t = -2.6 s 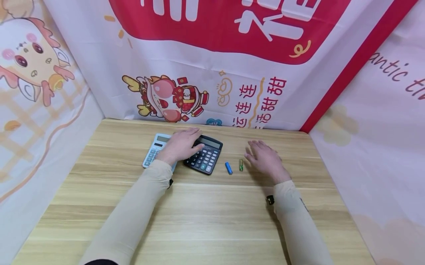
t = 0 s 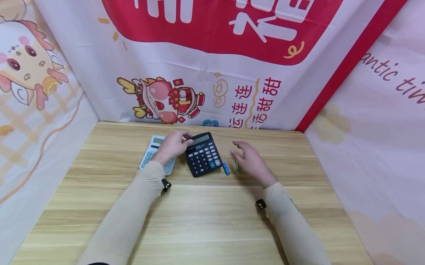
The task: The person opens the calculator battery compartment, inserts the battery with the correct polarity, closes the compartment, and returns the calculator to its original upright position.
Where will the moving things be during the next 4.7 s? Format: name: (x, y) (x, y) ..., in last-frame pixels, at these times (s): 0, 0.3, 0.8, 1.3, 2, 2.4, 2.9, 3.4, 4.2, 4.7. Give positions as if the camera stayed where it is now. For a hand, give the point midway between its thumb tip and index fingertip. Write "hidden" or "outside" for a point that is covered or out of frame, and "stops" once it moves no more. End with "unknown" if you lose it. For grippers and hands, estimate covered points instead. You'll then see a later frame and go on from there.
black calculator: (203, 155) (205, 149) (205, 144) (208, 146) (213, 144) (214, 144) (213, 145) (213, 145) (210, 143) (208, 147)
left hand: (190, 138) (189, 134) (189, 130) (191, 132) (198, 131) (205, 135) (209, 140) (206, 139) (197, 138) (194, 143)
right hand: (228, 146) (224, 146) (221, 147) (223, 146) (224, 141) (223, 143) (222, 145) (220, 146) (221, 150) (217, 155)

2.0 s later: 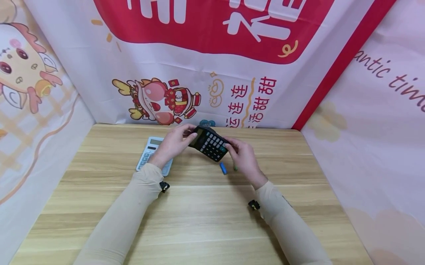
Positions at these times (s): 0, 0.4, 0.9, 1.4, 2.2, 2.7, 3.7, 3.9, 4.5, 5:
black calculator: (209, 144) (211, 144) (210, 145) (209, 145) (207, 143) (204, 147) (202, 160) (202, 161) stops
left hand: (194, 131) (201, 135) (205, 140) (202, 139) (193, 138) (190, 144) (190, 152) (191, 153) stops
right hand: (221, 141) (219, 143) (218, 145) (216, 146) (218, 149) (213, 155) (208, 168) (209, 168) (209, 167) (213, 159)

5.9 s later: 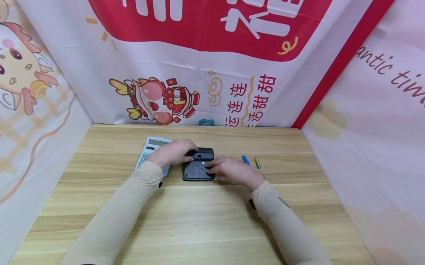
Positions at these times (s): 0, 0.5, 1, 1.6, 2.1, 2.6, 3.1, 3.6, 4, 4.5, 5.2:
black battery cover: (201, 154) (203, 154) (203, 154) (203, 155) (203, 154) (201, 153) (201, 152) (199, 145) (194, 143) (185, 146) (178, 150)
blue battery: (246, 160) (255, 157) stops
left hand: (193, 155) (199, 155) (199, 156) (198, 154) (198, 154) (199, 152) (199, 151) (197, 145) (190, 143) (181, 147) (174, 151)

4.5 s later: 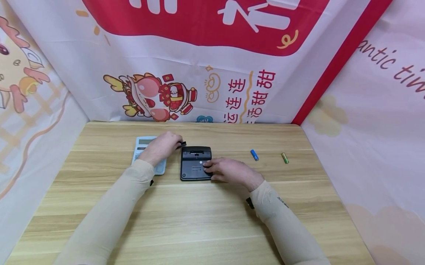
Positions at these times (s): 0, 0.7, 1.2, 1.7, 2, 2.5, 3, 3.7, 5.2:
black battery cover: (183, 144) (175, 149) stops
left hand: (178, 145) (171, 149) (179, 157) (185, 160) (186, 160) (186, 165) (189, 161) stops
right hand: (205, 174) (204, 174) (208, 172) (208, 172) (209, 172) (209, 171) (210, 171) (211, 167) (262, 142)

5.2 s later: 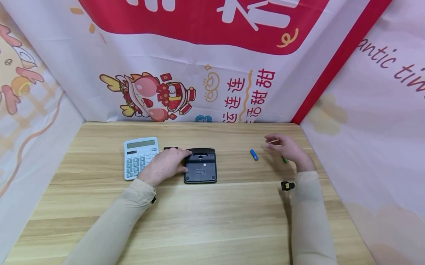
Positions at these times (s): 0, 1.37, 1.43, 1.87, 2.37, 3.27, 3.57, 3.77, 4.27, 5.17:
green and gold battery: (285, 160) (286, 157) (286, 157) (284, 157) (286, 159) (276, 146) (273, 143) (270, 143) (260, 142) (237, 142)
right hand: (262, 142) (281, 155) (281, 155) (282, 155) (283, 156) (273, 141) (270, 138) (267, 138) (257, 137) (233, 138)

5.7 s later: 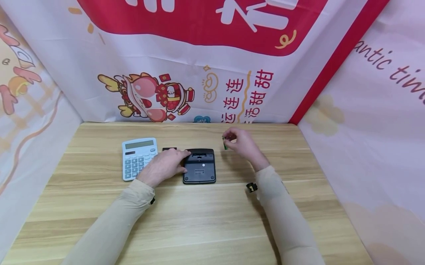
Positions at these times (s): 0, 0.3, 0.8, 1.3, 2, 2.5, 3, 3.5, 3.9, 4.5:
green and gold battery: (225, 144) (220, 144) (210, 146) (205, 149) (201, 153) (198, 153) (197, 154) hidden hidden hidden
right hand: (220, 140) (215, 141) (205, 142) (201, 146) (196, 150) (194, 153) stops

